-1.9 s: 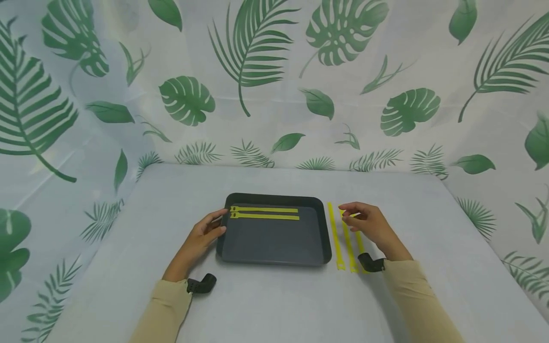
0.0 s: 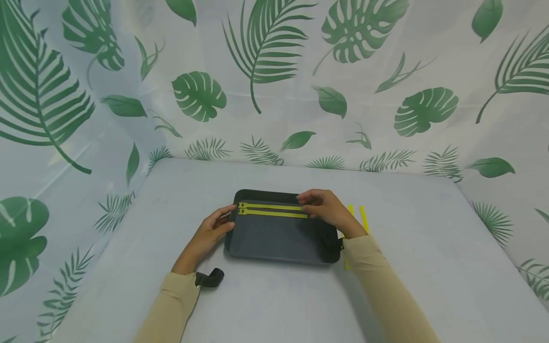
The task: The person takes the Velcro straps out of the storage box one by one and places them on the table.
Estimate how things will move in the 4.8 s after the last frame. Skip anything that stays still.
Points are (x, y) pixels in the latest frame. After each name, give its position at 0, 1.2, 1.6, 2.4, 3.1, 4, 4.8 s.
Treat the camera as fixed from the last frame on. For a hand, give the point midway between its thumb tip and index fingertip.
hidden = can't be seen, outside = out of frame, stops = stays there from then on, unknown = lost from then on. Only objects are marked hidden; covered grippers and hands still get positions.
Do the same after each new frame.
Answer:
yellow Velcro strap: (273, 214) (272, 214) (272, 214) (275, 217) (279, 207) (295, 213) (304, 213)
right hand: (309, 202) (288, 209) (287, 212) (288, 215) (295, 207) (303, 204) (310, 205)

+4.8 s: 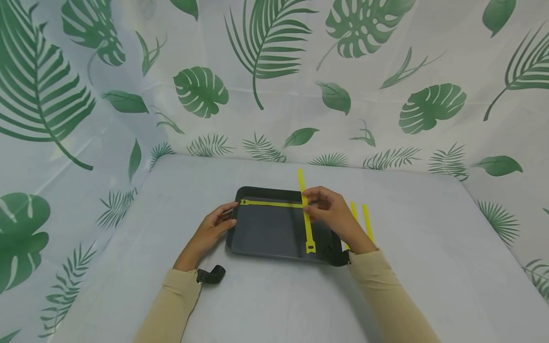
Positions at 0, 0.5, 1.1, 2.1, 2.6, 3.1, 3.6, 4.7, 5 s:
yellow Velcro strap: (306, 212) (318, 215) (337, 217) (364, 224) (375, 230) (384, 236) stops
right hand: (312, 203) (325, 205) (345, 207) (373, 213) (383, 219) (390, 226) (390, 229) (386, 223) (378, 218)

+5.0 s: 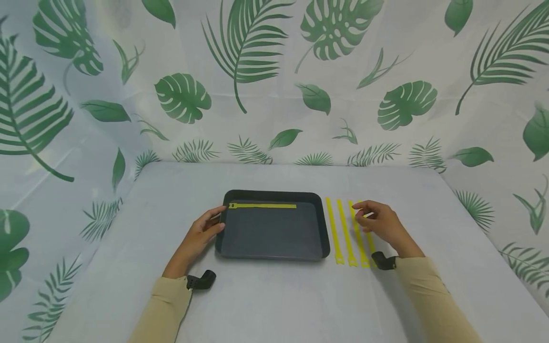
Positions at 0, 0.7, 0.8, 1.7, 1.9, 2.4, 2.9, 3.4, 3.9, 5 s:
right hand: (362, 214) (343, 207) (341, 207) (315, 201) (309, 200) (294, 199) (284, 202) (279, 204) (277, 207) (285, 206)

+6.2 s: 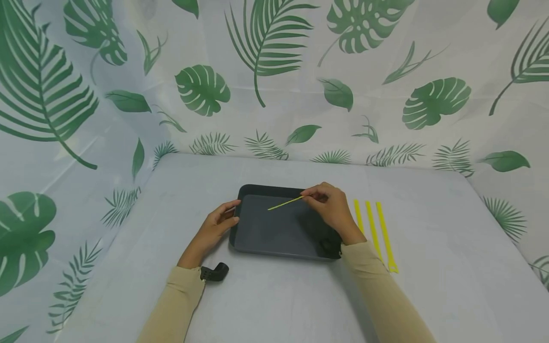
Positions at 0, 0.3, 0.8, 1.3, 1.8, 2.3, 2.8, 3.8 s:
yellow Velcro strap: (300, 198) (305, 200) (312, 201) (322, 198) (340, 203) (356, 212) (375, 219) (397, 232)
right hand: (312, 197) (315, 196) (319, 192) (329, 191) (347, 196) (366, 204) (384, 211) (405, 223)

